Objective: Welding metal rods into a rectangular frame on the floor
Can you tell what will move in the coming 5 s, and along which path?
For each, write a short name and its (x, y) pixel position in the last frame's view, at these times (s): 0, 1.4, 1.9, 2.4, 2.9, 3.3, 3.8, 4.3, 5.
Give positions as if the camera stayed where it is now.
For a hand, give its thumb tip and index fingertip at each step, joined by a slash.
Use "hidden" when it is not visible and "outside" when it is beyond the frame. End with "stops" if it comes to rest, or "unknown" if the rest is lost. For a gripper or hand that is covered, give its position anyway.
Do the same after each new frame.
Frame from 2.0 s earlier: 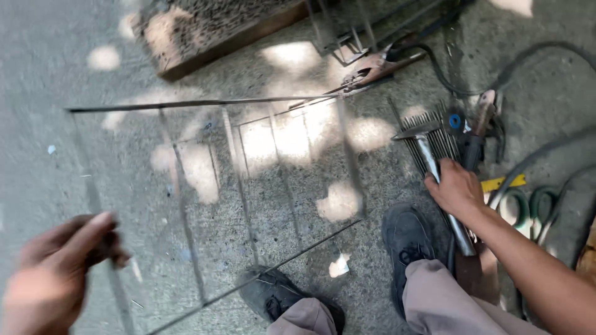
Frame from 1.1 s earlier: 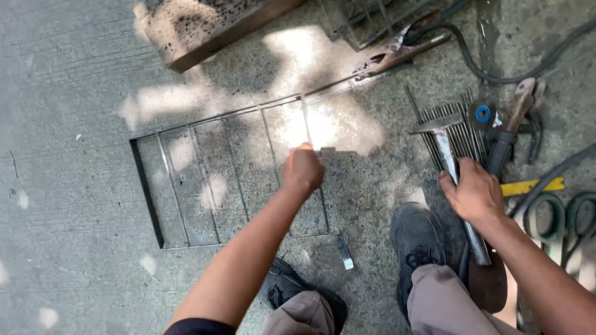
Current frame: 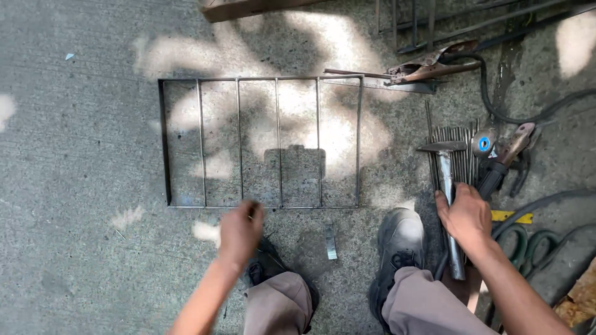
rectangular metal frame with crossbars: (261, 142) (267, 145) (266, 139) (233, 158) (39, 168) (150, 144) (186, 145) (199, 163) (198, 180)
hammer with steel handle: (448, 191) (450, 194) (389, 208) (417, 193) (416, 197) (387, 195) (364, 166) (353, 171) (327, 175)
left hand: (261, 210)/(258, 207) (199, 153)/(190, 155) (196, 145)/(179, 143) (132, 174)/(130, 169) (71, 147)/(52, 150) (222, 77)/(224, 71) (188, 169)/(186, 181) (209, 174)/(210, 179) (169, 268)/(167, 269)
right hand: (442, 195)/(461, 187) (437, 194)/(453, 196) (382, 216)/(389, 211) (404, 200)/(419, 197) (408, 202)/(413, 200) (377, 199)/(380, 188) (356, 179)/(358, 170) (346, 177)/(348, 172) (315, 179)/(330, 180)

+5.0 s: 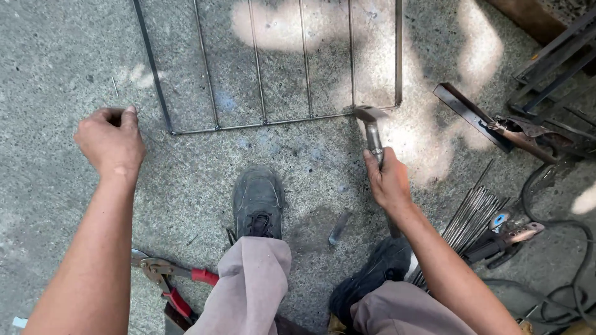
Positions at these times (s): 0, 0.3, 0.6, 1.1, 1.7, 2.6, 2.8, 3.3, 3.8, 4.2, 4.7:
hammer with steel handle: (378, 158) (375, 162) (348, 161) (347, 157) (299, 161) (236, 165) (236, 163) outside outside outside outside
left hand: (128, 117)/(124, 116) (133, 131)/(131, 132) (223, 165)/(222, 166) (284, 195)/(281, 193) (304, 229)/(300, 226) (297, 225)/(293, 225) (298, 228)/(292, 229) (209, 89)/(164, 74) (217, 63)/(144, 33) (215, 58)/(138, 29) (215, 55)/(139, 28)
right hand: (367, 154)/(373, 164) (368, 154)/(373, 166) (337, 156)/(347, 167) (338, 158)/(348, 167) (296, 165)/(318, 171) (244, 173)/(266, 168) (243, 175)/(263, 170) (269, 33)/(293, 33) outside/(249, 12) outside/(299, 14) outside/(327, 5)

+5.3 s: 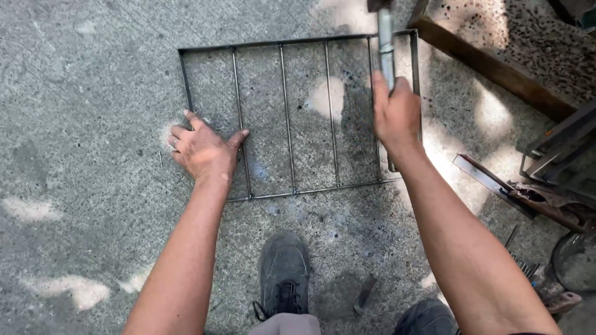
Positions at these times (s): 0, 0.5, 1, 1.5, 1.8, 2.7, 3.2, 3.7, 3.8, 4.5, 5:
rectangular metal frame with crossbars: (305, 116) (305, 116) (276, 123) (428, 196) (371, 165) (378, 181) (345, 187) stops
hammer with steel handle: (387, 73) (405, 75) (520, 286) outside outside outside outside hidden hidden hidden hidden
welding electrode holder: (554, 305) (554, 305) (554, 305) (554, 305) (554, 305) (554, 305) (571, 329) (506, 243) (483, 222) (384, 174) (380, 168)
left hand: (244, 133)/(185, 113) (239, 131)/(179, 111) (118, 113)/(116, 114) (481, 132)/(472, 146) (432, 198)/(431, 193) (358, 122)/(349, 96) (332, 215)/(326, 186) (451, 260)/(443, 241) (431, 240)/(421, 222) (347, 207)/(345, 186) (344, 207)/(346, 182)
right hand: (370, 73)/(381, 97) (394, 78)/(392, 104) (495, 287)/(508, 296) outside outside outside (529, 325)/(527, 332) (464, 278)/(482, 252) (420, 270)/(470, 217) (348, 215)/(396, 178) (346, 210)/(391, 176)

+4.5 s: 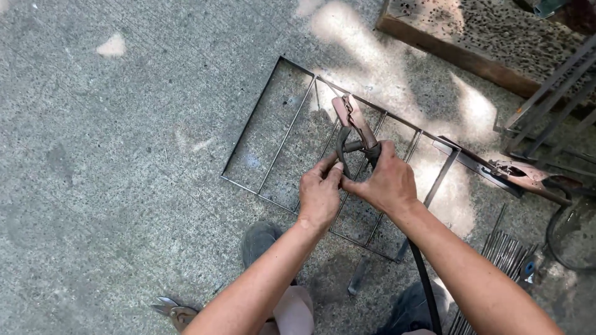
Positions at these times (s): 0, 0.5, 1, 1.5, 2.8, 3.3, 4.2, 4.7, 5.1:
welding electrode holder: (364, 140) (361, 136) (360, 136) (359, 137) (396, 162) (395, 162) (414, 182) (424, 196) (438, 190)
left hand: (337, 165)/(336, 153) (335, 167)/(337, 151) (335, 166)/(334, 152) (337, 164)/(333, 152) (374, 192)/(368, 176) (374, 192)/(368, 176) (378, 211)/(379, 191) (391, 226)/(390, 204) (404, 233)/(399, 206)
right hand: (341, 180)/(378, 149) (340, 177)/(375, 149) (338, 176)/(372, 150) (336, 176)/(372, 151) (371, 198)/(406, 175) (371, 196)/(404, 178) (383, 212)/(416, 195) (402, 226)/(435, 211) (407, 230)/(449, 208)

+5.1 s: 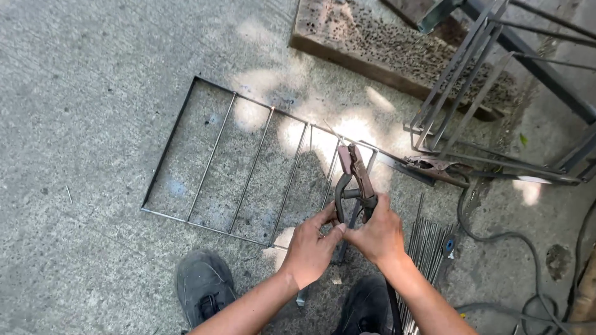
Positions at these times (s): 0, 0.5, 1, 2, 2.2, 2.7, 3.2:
welding electrode holder: (361, 186) (353, 186) (350, 184) (378, 194) (374, 194) stops
left hand: (339, 230)/(332, 205) (340, 223)/(327, 204) (340, 223)/(327, 202) (364, 239)/(349, 212) stops
right hand: (343, 225)/(374, 198) (342, 226)/(365, 198) (344, 224)/(363, 197) (348, 228)/(386, 209) (345, 230)/(381, 210) (345, 233)/(383, 207) (345, 230)/(380, 212)

